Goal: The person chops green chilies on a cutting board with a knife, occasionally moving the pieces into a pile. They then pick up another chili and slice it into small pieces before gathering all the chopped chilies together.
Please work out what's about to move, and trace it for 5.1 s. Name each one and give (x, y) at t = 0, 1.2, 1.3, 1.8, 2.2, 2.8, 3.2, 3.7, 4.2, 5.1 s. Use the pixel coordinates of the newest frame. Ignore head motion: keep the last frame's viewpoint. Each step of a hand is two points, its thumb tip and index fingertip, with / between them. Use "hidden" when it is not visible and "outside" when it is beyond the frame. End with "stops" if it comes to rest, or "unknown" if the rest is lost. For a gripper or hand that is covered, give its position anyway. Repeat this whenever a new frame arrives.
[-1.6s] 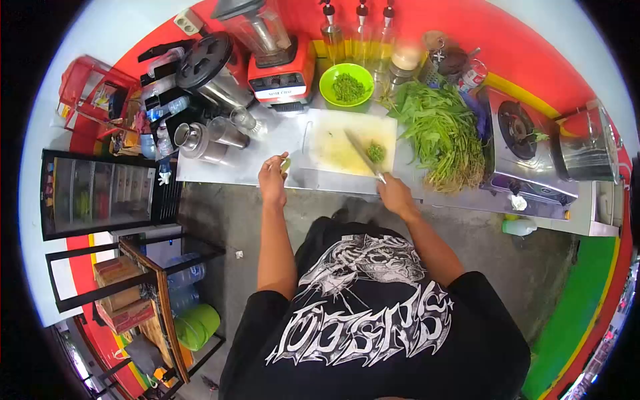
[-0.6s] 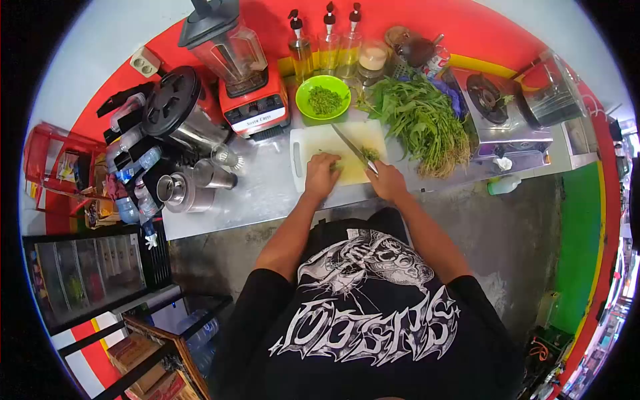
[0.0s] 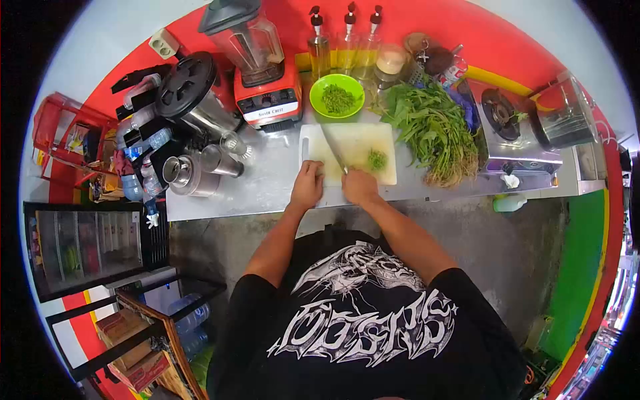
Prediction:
kitchen knife: (335, 151) (340, 163) (344, 160) (345, 161) (343, 157) (345, 161) (345, 159) (344, 157) (341, 156) (338, 153)
left hand: (321, 174)/(322, 164) (325, 181)/(333, 167) stops
right hand: (343, 174)/(350, 174) (350, 185)/(358, 183) (352, 185)/(359, 183) (356, 188)/(362, 186) (360, 186)/(361, 180) (362, 189)/(365, 186) (361, 183)/(365, 181) (360, 185)/(363, 182) (357, 188)/(360, 181) (351, 185)/(354, 182)

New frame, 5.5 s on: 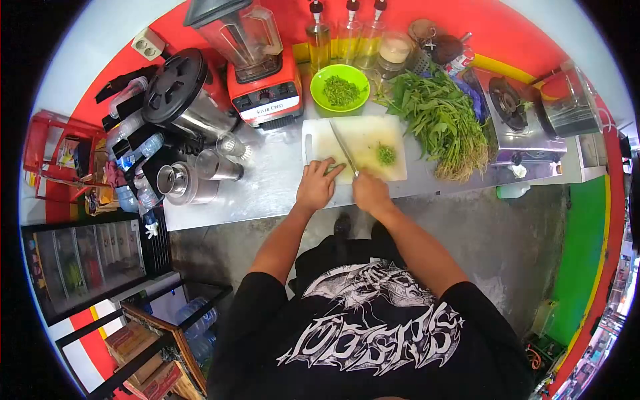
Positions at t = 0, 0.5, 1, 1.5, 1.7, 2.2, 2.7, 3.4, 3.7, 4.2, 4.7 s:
kitchen knife: (345, 149) (342, 150) (342, 153) (338, 152) (336, 149) (335, 151) (336, 160) (333, 157) (329, 152) (328, 152) (372, 150)
left hand: (332, 179)/(343, 164) (331, 179)/(341, 162) (331, 175)/(338, 162) (332, 173)/(336, 163) (331, 171)/(334, 163) (332, 171)/(333, 165) (332, 170)/(333, 163) (331, 171)/(332, 163) (331, 171)/(332, 163) (331, 171)/(330, 164) (335, 177)/(341, 160)
right hand: (359, 179)/(363, 179) (356, 183)/(358, 180) (355, 188)/(357, 187) (353, 183)/(356, 181) (353, 182)/(355, 178) (349, 185)/(353, 182) (351, 190)/(357, 188) (346, 189)/(349, 185) (346, 182)/(350, 180) (345, 181)/(350, 179) (374, 179)/(383, 177)

